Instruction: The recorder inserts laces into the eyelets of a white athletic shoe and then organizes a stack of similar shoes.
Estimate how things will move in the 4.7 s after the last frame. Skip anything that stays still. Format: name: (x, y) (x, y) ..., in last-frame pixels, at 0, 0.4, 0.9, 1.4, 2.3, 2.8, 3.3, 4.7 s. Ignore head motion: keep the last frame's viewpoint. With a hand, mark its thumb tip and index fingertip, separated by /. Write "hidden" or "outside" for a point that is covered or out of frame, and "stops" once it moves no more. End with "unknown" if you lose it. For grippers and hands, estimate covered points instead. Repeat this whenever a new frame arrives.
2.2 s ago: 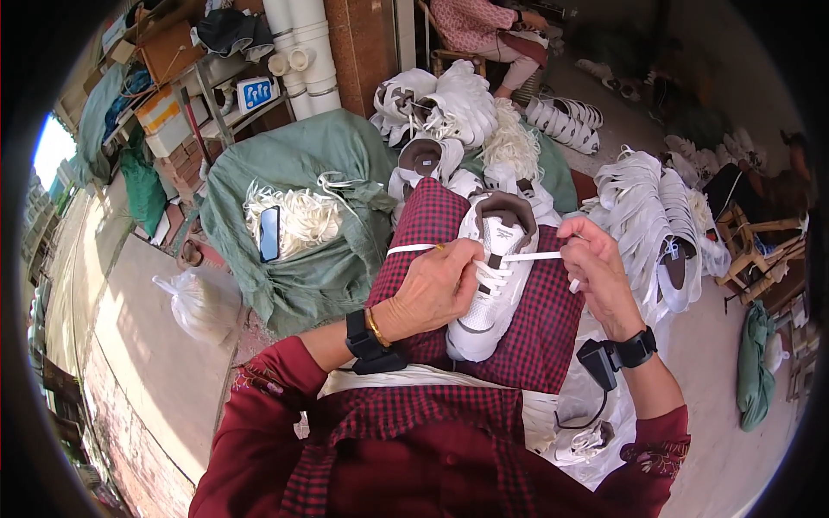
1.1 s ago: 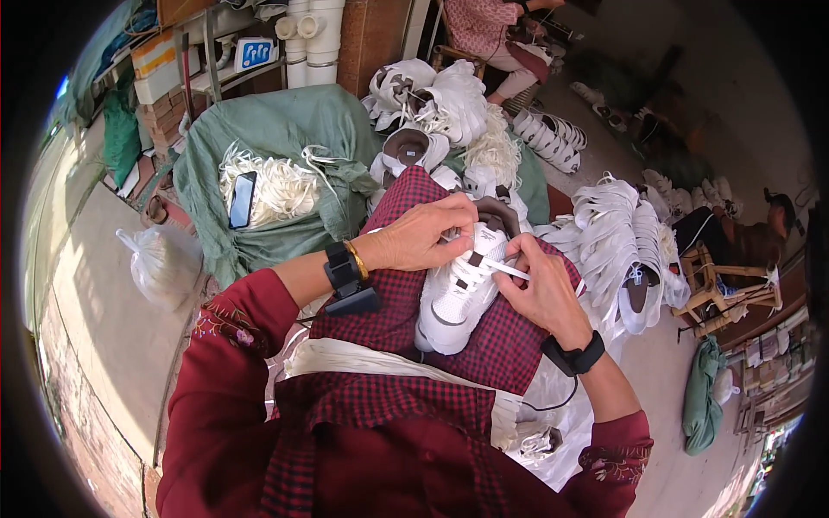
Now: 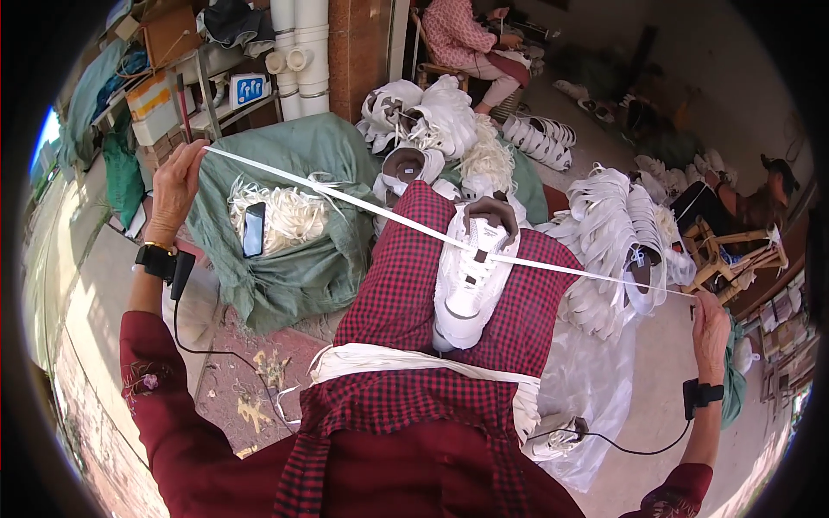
left hand: (203, 152)/(206, 142) (252, 151)/(260, 132) (450, 234)/(454, 229) (444, 246)/(447, 241) (453, 245)/(463, 229) (457, 245)/(460, 231) (437, 204)/(451, 210) (487, 258)/(484, 249)
right hand: (696, 301)/(697, 298) (667, 306)/(670, 294) (513, 265)/(515, 265) (509, 263)/(511, 255) (505, 264)/(502, 246) (477, 241)/(476, 230) (614, 243)/(616, 236) (507, 267)/(509, 249)

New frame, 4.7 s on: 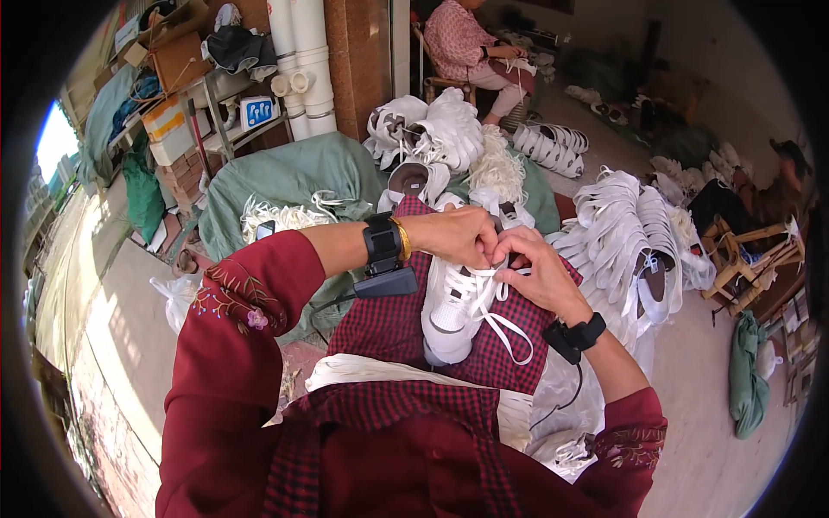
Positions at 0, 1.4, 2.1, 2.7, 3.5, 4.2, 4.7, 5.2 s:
flat white shoelace: (475, 281) (473, 270) (468, 254) (467, 260) (462, 261) (478, 275) (480, 278) (472, 264)
left hand: (478, 270)/(475, 261) (459, 264)/(473, 255) (452, 226)/(467, 218) (384, 237)/(385, 214) (353, 190)/(369, 178) (470, 256)/(479, 256) (474, 256)/(484, 254) (450, 219)/(451, 212)
right hand: (498, 279)/(499, 260) (491, 219)/(493, 234) (522, 246)/(518, 247) (551, 274)/(552, 262) (644, 290)/(637, 273) (501, 268)/(505, 262) (509, 264)/(506, 248) (504, 253)/(503, 247)

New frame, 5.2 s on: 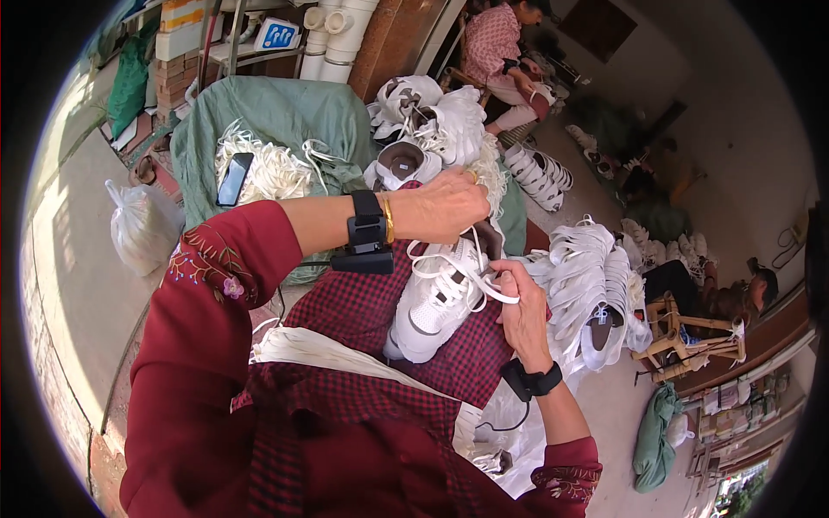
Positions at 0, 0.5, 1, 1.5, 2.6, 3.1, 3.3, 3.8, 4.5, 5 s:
white athletic shoe upper: (443, 295) (440, 289) (435, 290) (437, 291) (440, 290) (442, 293) (445, 294) (443, 299) (414, 317) (404, 317)
flat white shoelace: (461, 272) (455, 269) (450, 276) (450, 273) (458, 264) (451, 269) (457, 271) (543, 253) (474, 290) (498, 273)
stack of laced white shoe uppers: hidden hidden hidden hidden hidden hidden hidden (519, 244) (451, 293) (462, 286)
left hand: (453, 220)/(456, 214) (433, 226)/(440, 222) (434, 231)/(439, 223) (443, 234)/(441, 231) (442, 239)/(441, 236) (426, 248)/(428, 241) (437, 256)/(436, 248) (422, 220)/(430, 218) (457, 209)/(447, 223) (461, 215)/(435, 234)
right hand: (500, 273)/(495, 265) (532, 290)/(525, 259) (475, 253)/(475, 235) (467, 255)/(469, 233) (530, 267)/(535, 260) (472, 261)/(481, 245) (483, 249)/(478, 243) (550, 230)/(535, 222) (482, 264)/(484, 248) (510, 263)/(508, 246)

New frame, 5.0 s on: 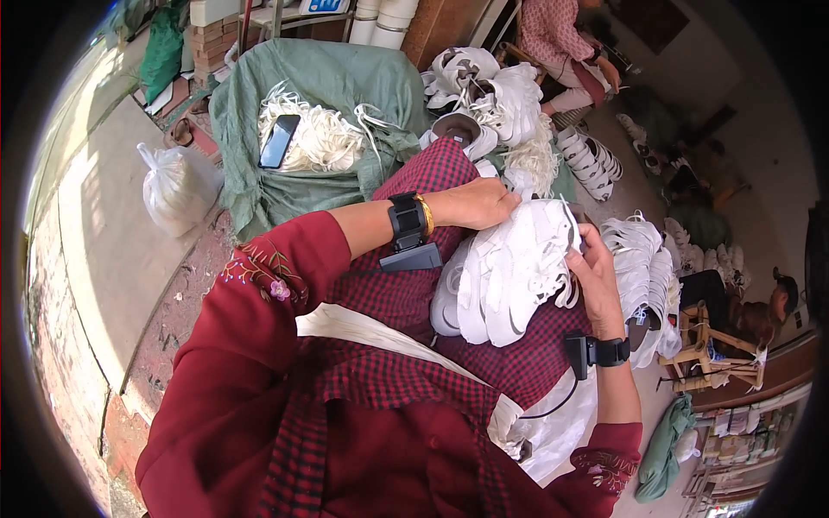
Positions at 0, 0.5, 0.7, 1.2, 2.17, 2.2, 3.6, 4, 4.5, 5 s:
white athletic shoe upper: (451, 295) (482, 283) (479, 282) (454, 285) hidden hidden hidden hidden hidden hidden
flat white shoelace: (554, 262) (647, 273) (624, 283) (529, 289) (578, 309) (598, 316) hidden hidden hidden hidden
stack of laced white shoe uppers: (516, 269) (605, 282) (572, 277) (499, 279) (551, 268) (577, 270) (516, 449) hidden hidden hidden
left hand: (521, 196)/(491, 211) (522, 262)/(516, 243) (522, 229)/(521, 236) (542, 203)/(518, 229) (524, 157)/(530, 202) (517, 146)/(526, 191) (468, 106)/(474, 123) (416, 205)/(421, 216) (423, 232)/(429, 241) (411, 230)/(412, 227)
right hand: (569, 253)/(567, 234) (639, 291)/(632, 272) (619, 279)/(618, 255) (531, 298)/(530, 269) (578, 314)/(579, 288) (605, 316)/(606, 290) (535, 455)/(545, 448) (631, 333)/(626, 330) (549, 264)/(542, 261) (489, 266)/(486, 258)

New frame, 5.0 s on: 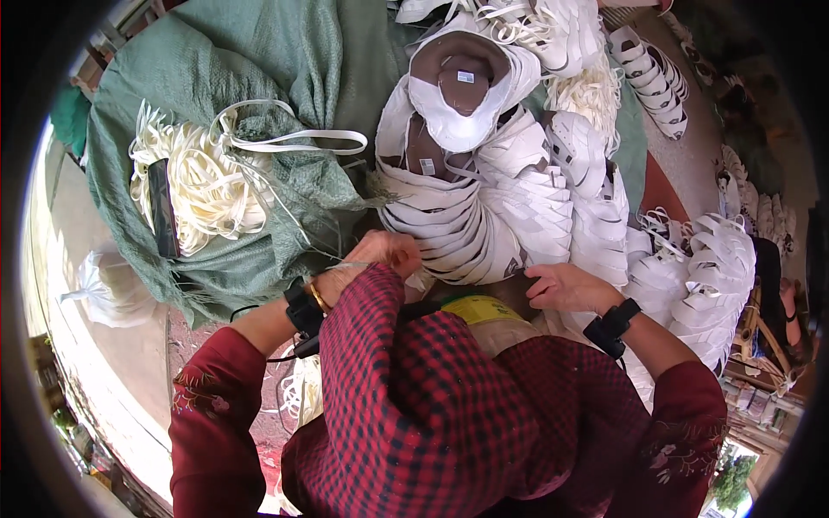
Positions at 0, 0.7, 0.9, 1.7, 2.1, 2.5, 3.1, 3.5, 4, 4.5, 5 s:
short stack of white shoe uppers: (466, 84) (466, 84) (466, 84) (466, 84) (466, 84) (453, 81) (563, 50) (579, 135) (576, 112) stops
long curved stack of white shoe uppers: (443, 214) (444, 213) (446, 217) (439, 218) (439, 214) (440, 211) (439, 210) (445, 212) (444, 213) (450, 137) (446, 145)
left hand: (408, 265)/(410, 256) (416, 241)/(425, 190) (415, 244)/(426, 195) (419, 264)/(413, 227) (416, 262)/(417, 226) (420, 258)/(420, 228) (417, 255)/(415, 228) (422, 259)/(420, 229) (433, 254)/(426, 225) (415, 143)/(437, 110) (415, 147)/(469, 97)
right hand: (534, 306)/(529, 277) (510, 283)/(516, 287) (510, 281)/(517, 286) (515, 277)/(517, 285) (505, 289)/(516, 293) (476, 138)/(463, 124) (591, 105)/(601, 81) (573, 184)/(582, 167) (519, 286)/(535, 295) (500, 209)/(496, 231) (645, 301)/(625, 304)

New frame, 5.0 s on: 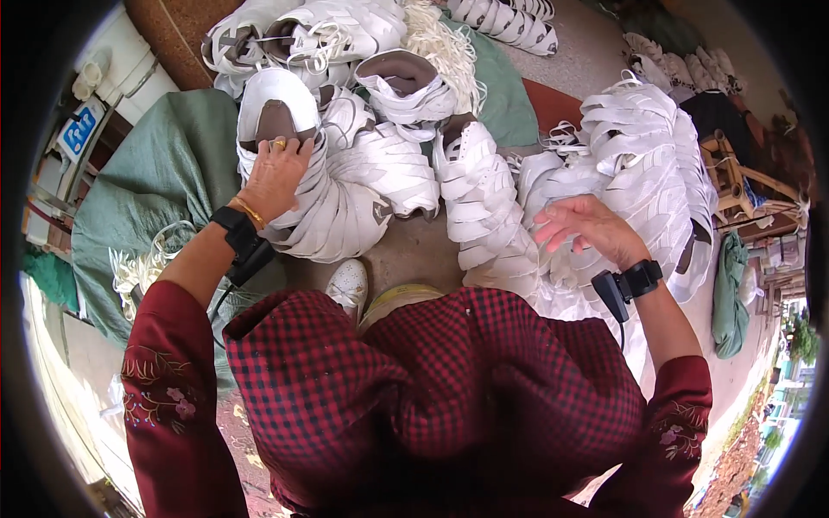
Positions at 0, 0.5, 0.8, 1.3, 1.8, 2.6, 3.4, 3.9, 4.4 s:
long curved stack of white shoe uppers: (308, 188) (297, 168) stops
stack of unlaced white shoe uppers: (492, 233) (492, 233) (531, 293) (514, 292) (509, 293) (494, 274) (495, 273) (500, 268) (509, 277)
left hand: (292, 201)/(308, 143) (462, 248)/(464, 233) (494, 289)/(511, 262) (472, 289)/(477, 274) (457, 280)/(462, 265) (463, 253)/(464, 203) (470, 239)/(454, 187) (488, 253)/(483, 210) (500, 268)/(504, 222)
right hand: (546, 216)/(537, 232) (535, 305)/(517, 318) (531, 306)/(510, 308) (528, 269)/(495, 287) (522, 283)/(516, 297) (508, 278)/(499, 260) (513, 273)/(495, 267) (524, 281)/(506, 271) (526, 300)/(509, 299)

